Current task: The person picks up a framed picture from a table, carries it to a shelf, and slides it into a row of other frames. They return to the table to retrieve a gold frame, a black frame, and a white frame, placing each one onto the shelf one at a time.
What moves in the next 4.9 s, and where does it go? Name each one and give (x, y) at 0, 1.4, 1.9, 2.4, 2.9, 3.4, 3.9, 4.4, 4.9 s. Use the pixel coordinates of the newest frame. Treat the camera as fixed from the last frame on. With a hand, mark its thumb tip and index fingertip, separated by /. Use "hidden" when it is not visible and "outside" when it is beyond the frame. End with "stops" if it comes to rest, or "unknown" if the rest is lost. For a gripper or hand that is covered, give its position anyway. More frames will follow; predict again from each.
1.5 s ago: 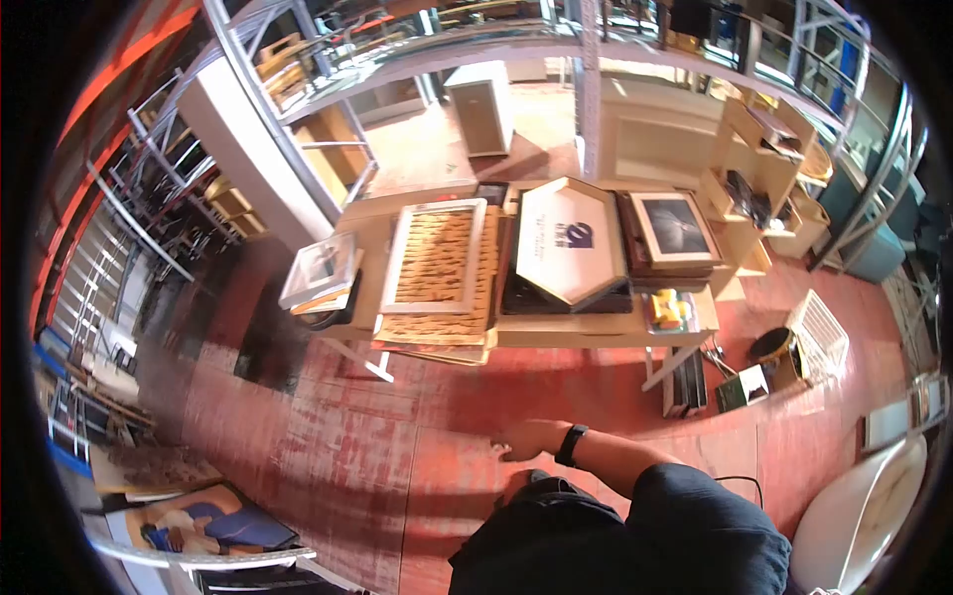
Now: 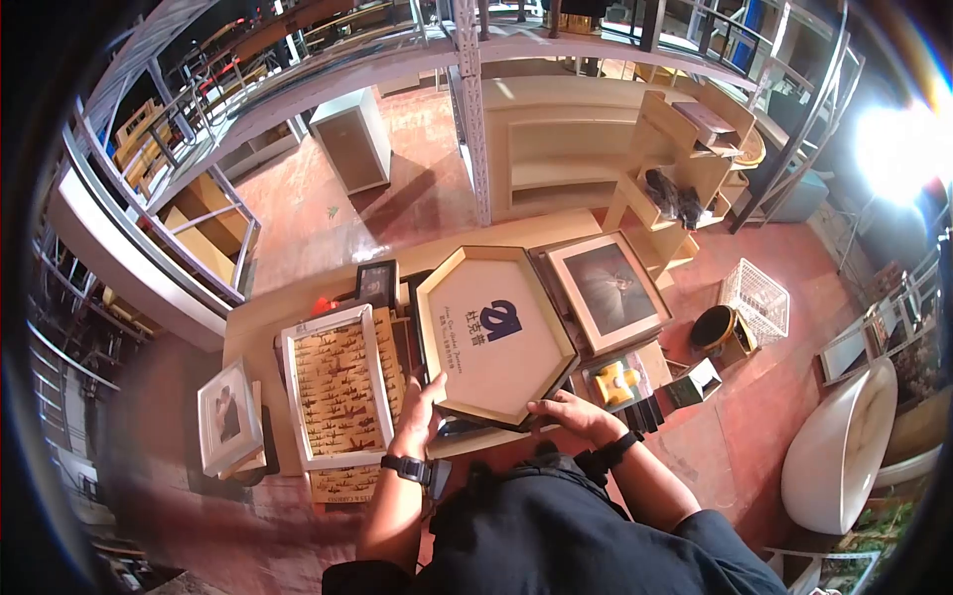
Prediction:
hexagonal gold frame with blue logo: (493, 333) (351, 348) (426, 340) (480, 350) (493, 357) (499, 372) (471, 452) outside outside
black frame with yellow portrait: (488, 345) (487, 345) (505, 348) (493, 352) (490, 358) (494, 369) (456, 433) outside outside
left hand: (440, 376)/(437, 365) (346, 439)/(324, 419) (395, 416)/(381, 394) (438, 408)/(429, 387) (447, 407)/(419, 393) (452, 424)/(438, 413) (441, 524)/(410, 498) outside outside
right hand: (531, 405)/(521, 411) (556, 391)/(571, 379) (570, 397)/(574, 383) (570, 369)/(558, 373) (559, 392)/(558, 385) (584, 403)/(577, 378) (598, 452)/(575, 408) outside outside

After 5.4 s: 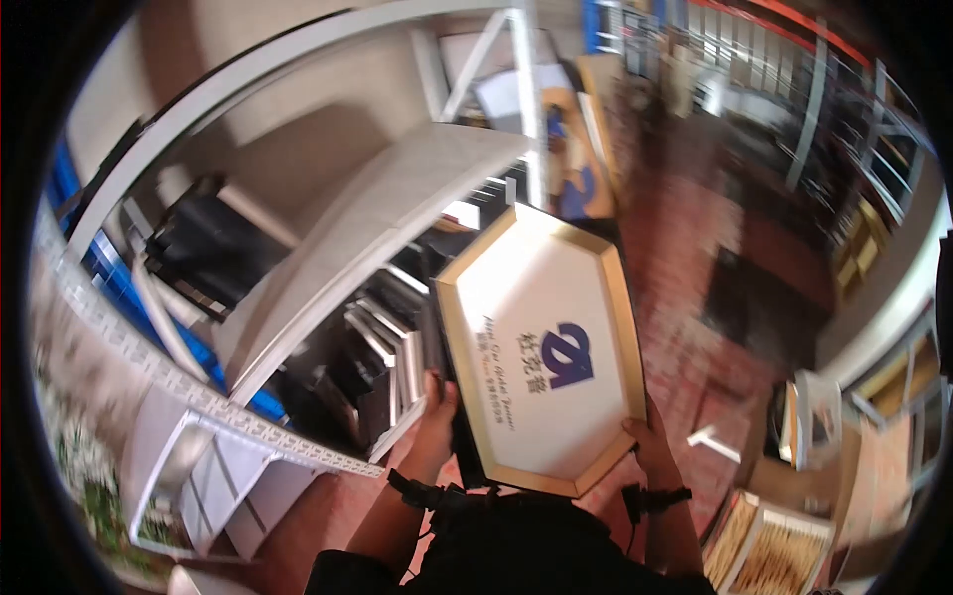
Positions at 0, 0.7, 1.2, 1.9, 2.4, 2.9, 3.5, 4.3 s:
hexagonal gold frame with blue logo: (542, 351) (432, 310) (395, 251) (377, 200) (376, 199) (352, 153) (335, 180) (309, 178)
black frame with yellow portrait: (530, 354) (424, 323) (395, 265) (371, 215) (362, 215) stops
left hand: (445, 383)/(442, 363) (375, 350)/(378, 348) (347, 281)/(350, 283) (345, 223)/(335, 224) (342, 236)/(334, 243) (340, 237)/(325, 242) (325, 251)/(318, 251) (271, 216)/(257, 217)
right hand: (624, 424)/(630, 386) (515, 329)/(512, 313) (461, 256)/(465, 253) (434, 197)/(434, 200) (419, 169)/(416, 170) (397, 133)/(394, 122) (384, 154)/(370, 151) (383, 147)/(371, 131)

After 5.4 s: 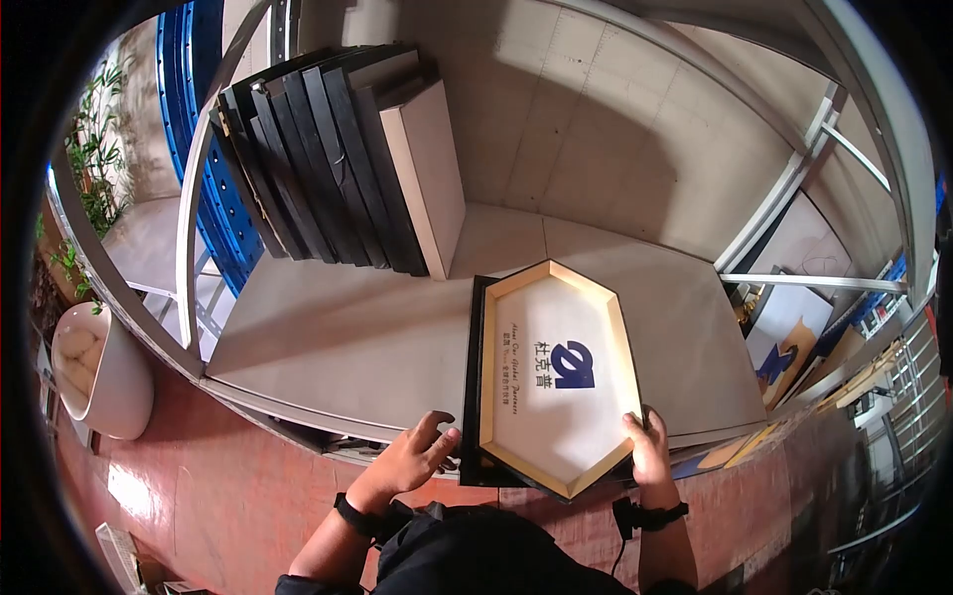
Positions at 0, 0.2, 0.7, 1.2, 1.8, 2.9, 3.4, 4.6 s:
hexagonal gold frame with blue logo: (557, 373) (558, 374) (564, 376) (579, 372) (620, 279) (476, 158) (473, 155) (466, 139)
black frame with yellow portrait: (539, 381) (539, 381) (543, 381) (551, 375) (585, 267) (439, 178) (443, 181) (439, 165)
left hand: (453, 432)/(453, 429) (465, 439)/(455, 426) (488, 395)/(456, 384) (509, 415)/(465, 371) (550, 386)/(489, 296) (482, 240)/(431, 215) (470, 244)/(430, 211) (444, 224)/(430, 206)
right hand: (628, 416)/(626, 411) (623, 421)/(625, 417) (613, 423)/(633, 387) (618, 424)/(642, 384) (640, 338)/(680, 288) (497, 171)/(509, 139) (473, 246)/(472, 203) (456, 242)/(466, 190)

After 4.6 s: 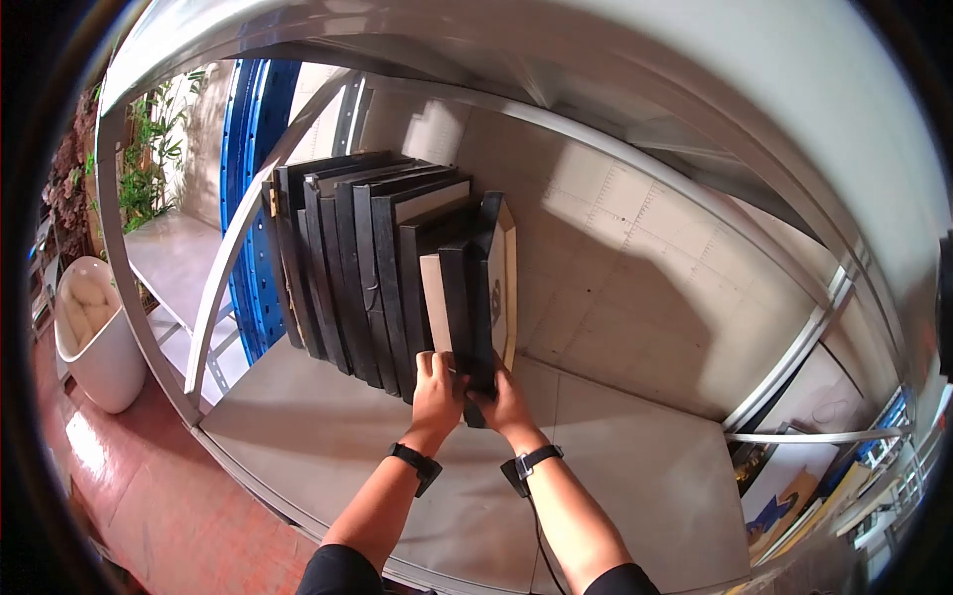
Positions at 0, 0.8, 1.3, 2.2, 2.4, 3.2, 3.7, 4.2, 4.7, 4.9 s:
hexagonal gold frame with blue logo: (499, 295) (498, 296) (498, 300) (494, 302) (494, 302) (508, 296) (499, 298) (496, 295) (486, 296) (459, 312)
black frame with yellow portrait: (468, 320) (467, 323) (466, 327) (462, 330) (462, 330) (469, 314) (475, 321) (471, 324) (461, 330) (437, 341)
left hand: (461, 378)/(451, 358) (436, 369)/(409, 307) (428, 374)/(409, 318) (392, 491)/(381, 454) (345, 504)/(328, 471) (340, 507)/(320, 472) stops
right hand: (469, 394)/(489, 346) (467, 414)/(487, 363) (490, 432)/(502, 386) (515, 474)/(523, 434) (495, 454)/(518, 412) (455, 406)/(469, 393) (465, 400)/(502, 394) (462, 385)/(501, 362) (463, 345)/(505, 303) (440, 286)/(443, 226)

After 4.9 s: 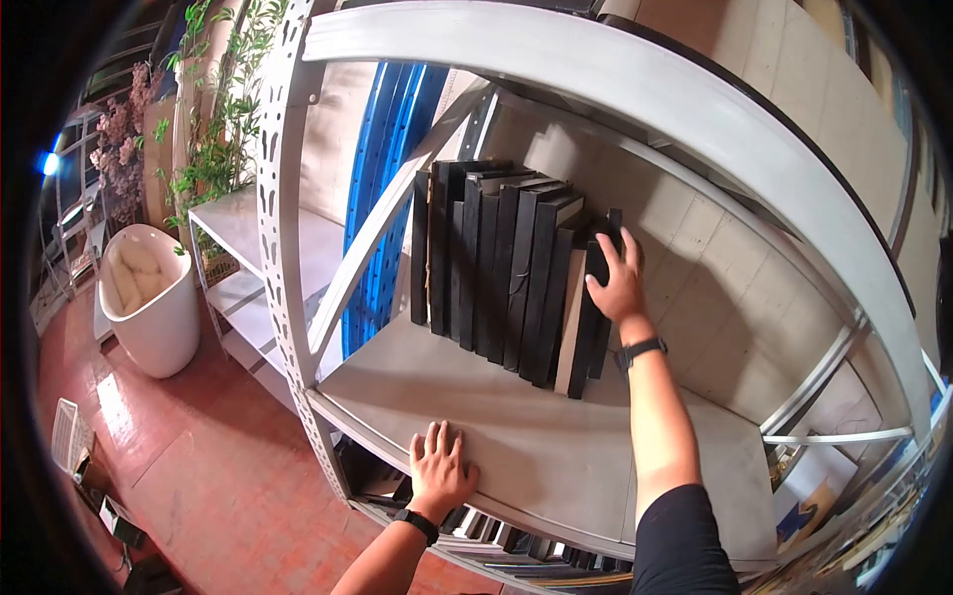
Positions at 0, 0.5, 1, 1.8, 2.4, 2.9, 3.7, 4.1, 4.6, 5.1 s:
hexagonal gold frame with blue logo: (608, 297) (607, 307) (607, 307) (606, 309) (609, 297) (617, 299) (637, 304) (623, 307) stops
left hand: (472, 466)/(458, 431) (472, 465)/(459, 430) (471, 465)/(458, 431) (470, 465)/(457, 431) (472, 464)/(459, 432) (476, 465)/(464, 435) (455, 515)/(441, 485) outside outside outside
right hand: (593, 278)/(606, 234) (582, 280)/(585, 252) (581, 284)/(581, 252) (587, 275)/(604, 226) (604, 329)/(617, 306) (607, 341)/(615, 328) (610, 352)/(612, 338) (589, 376)/(600, 357) (594, 377)/(603, 365) (588, 376)/(598, 364)

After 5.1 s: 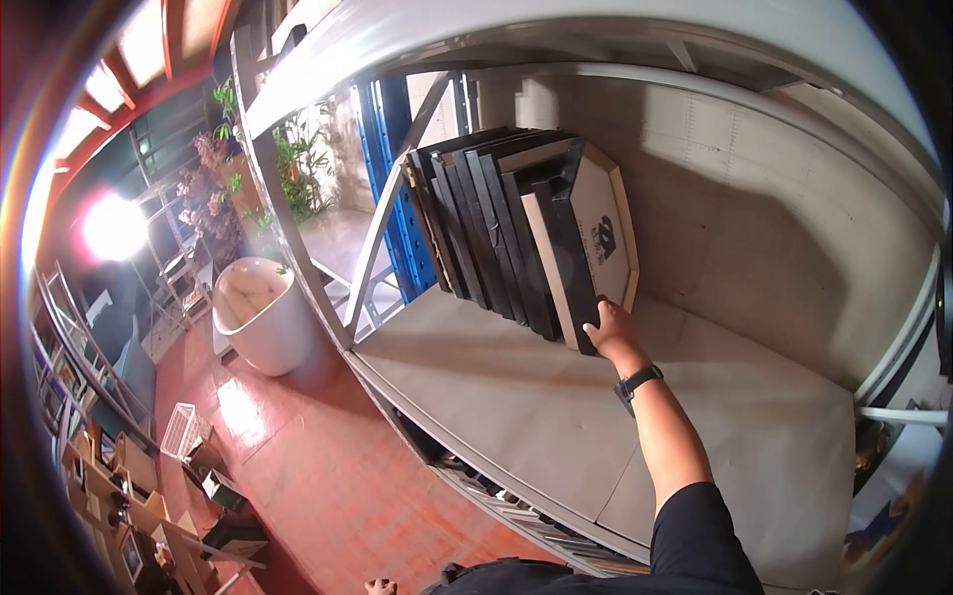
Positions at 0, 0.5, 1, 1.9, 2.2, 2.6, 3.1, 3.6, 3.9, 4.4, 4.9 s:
hexagonal gold frame with blue logo: (602, 238) (596, 237) (566, 222) hidden hidden hidden hidden hidden hidden hidden hidden
left hand: (390, 582)/(393, 577) outside/(386, 594) outside outside outside outside unknown
right hand: (586, 323)/(598, 310) (585, 324)/(602, 303) (556, 364)/(563, 333) (409, 562)/(414, 558) (362, 546)/(366, 543) (311, 539)/(316, 538) (295, 557)/(302, 555) outside outside unknown

